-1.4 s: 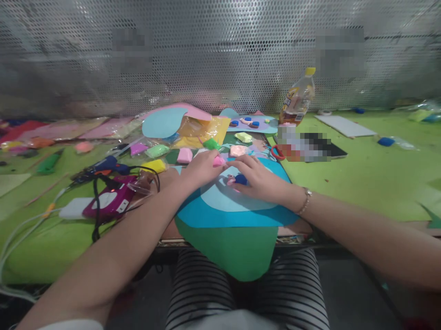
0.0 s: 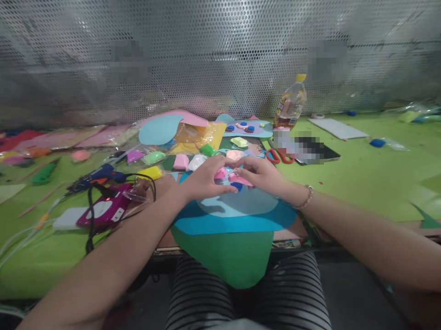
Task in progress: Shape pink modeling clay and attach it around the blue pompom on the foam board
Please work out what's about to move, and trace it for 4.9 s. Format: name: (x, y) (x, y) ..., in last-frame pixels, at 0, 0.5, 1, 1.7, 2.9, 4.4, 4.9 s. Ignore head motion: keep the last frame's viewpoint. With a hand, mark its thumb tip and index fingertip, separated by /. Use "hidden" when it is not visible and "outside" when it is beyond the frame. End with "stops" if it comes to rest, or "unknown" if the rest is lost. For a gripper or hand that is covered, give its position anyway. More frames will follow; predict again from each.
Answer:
left hand: (236, 188)/(236, 166) (236, 184)/(231, 183) (232, 180)/(230, 179) (237, 187)/(230, 183) (240, 185)/(234, 182) (239, 181)/(233, 178) (242, 180)/(233, 179)
right hand: (235, 172)/(234, 173) (235, 179)/(243, 180) (234, 174)/(240, 180) stops

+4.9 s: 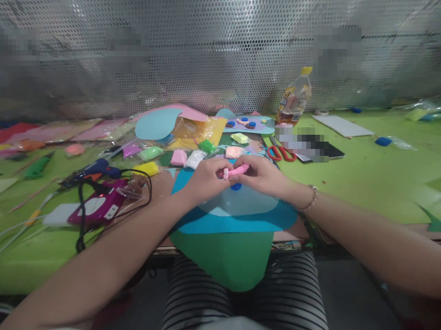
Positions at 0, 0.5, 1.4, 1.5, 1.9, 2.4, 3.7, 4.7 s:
left hand: (242, 178)/(232, 177) (238, 177)/(233, 175) (239, 177)/(234, 175) (239, 177)/(233, 175) (241, 175)/(233, 175) (235, 175)/(233, 173) (239, 181)/(236, 172) (230, 160)/(225, 159)
right hand: (232, 177)/(238, 177) (233, 172)/(240, 177) (238, 166)/(245, 176) (239, 163)/(246, 176) (237, 165)/(243, 176) (240, 166)/(242, 175) (235, 170)/(236, 168) (237, 157)/(235, 163)

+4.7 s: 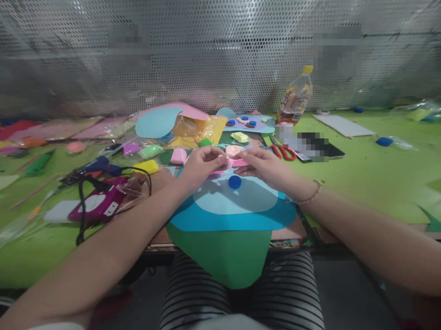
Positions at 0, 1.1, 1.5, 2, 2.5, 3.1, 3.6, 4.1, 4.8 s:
curved pink clay figure: (238, 163) (230, 177) (231, 189) stops
blue pompom: (235, 182) (235, 182) (235, 182) (235, 182) (235, 182) (234, 183) (235, 181) (235, 179) (235, 167)
left hand: (229, 158)/(224, 158) (228, 164)/(220, 166) (227, 172)/(225, 175) (230, 190)/(231, 175) (236, 193)/(233, 176) (227, 191)/(229, 177) (228, 191)/(227, 181) (230, 190)/(228, 182) (234, 193)/(232, 181)
right hand: (236, 156)/(234, 161) (235, 181)/(238, 181) (240, 193)/(238, 188) (240, 192)/(243, 192) (242, 192)/(247, 188) (233, 192)/(228, 183) (237, 194)/(228, 179) stops

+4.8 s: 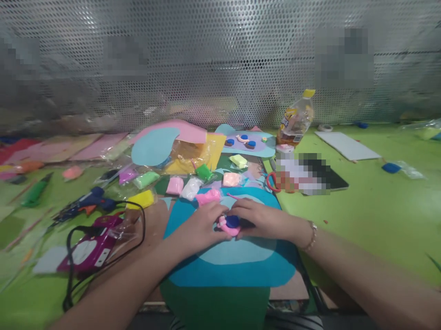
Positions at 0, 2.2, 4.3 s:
right hand: (239, 237)/(228, 219) (234, 240)/(222, 223) (239, 207)/(231, 207)

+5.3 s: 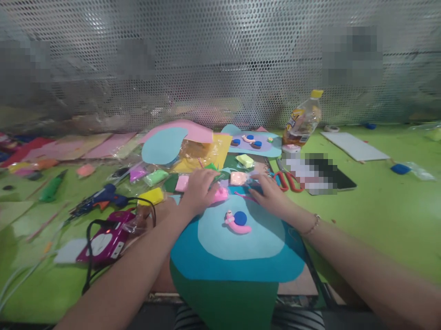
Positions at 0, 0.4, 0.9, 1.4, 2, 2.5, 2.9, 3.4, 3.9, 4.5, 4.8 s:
peach clay packet: (238, 179) (238, 179) (231, 190) (232, 195) (236, 203) (237, 201) (237, 200) (237, 200) (235, 198) (234, 203) (235, 203)
left hand: (218, 184)/(221, 176) (230, 197)/(236, 185) (238, 201)/(232, 172) (233, 199)/(238, 181) (236, 205)/(240, 190) (234, 203)/(242, 191) (239, 206)/(239, 192) (236, 204)/(241, 191) (236, 203)/(239, 188) (229, 202)/(238, 193) (230, 206)/(240, 194)
right hand: (252, 190)/(249, 179) (247, 194)/(239, 183) (252, 195)/(236, 191) (246, 199)/(237, 195) (242, 206)/(239, 209) (243, 204)/(242, 211) (241, 205)/(245, 211) (242, 203)/(242, 209) (244, 202)/(240, 198) (245, 209)/(238, 212) (249, 209)/(243, 215)

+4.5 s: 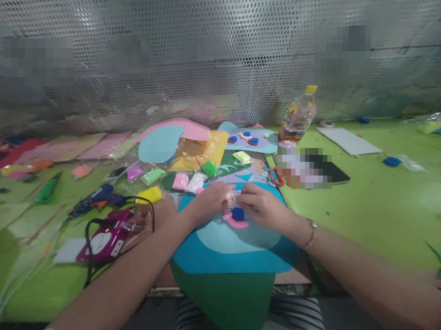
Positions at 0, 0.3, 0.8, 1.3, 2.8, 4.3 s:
peach clay packet: (231, 199) (232, 200) (232, 200) (232, 197) (218, 184) (230, 196)
left hand: (226, 199)/(235, 189) (228, 202)/(237, 191) (232, 204)/(235, 188) (229, 201)/(234, 187) (216, 187)/(218, 182) (234, 201)/(224, 203)
right hand: (242, 204)/(235, 208) (246, 205)/(240, 211) (244, 202)/(236, 202) (246, 193)/(245, 197) (239, 201)/(244, 199) (245, 195)/(244, 200)

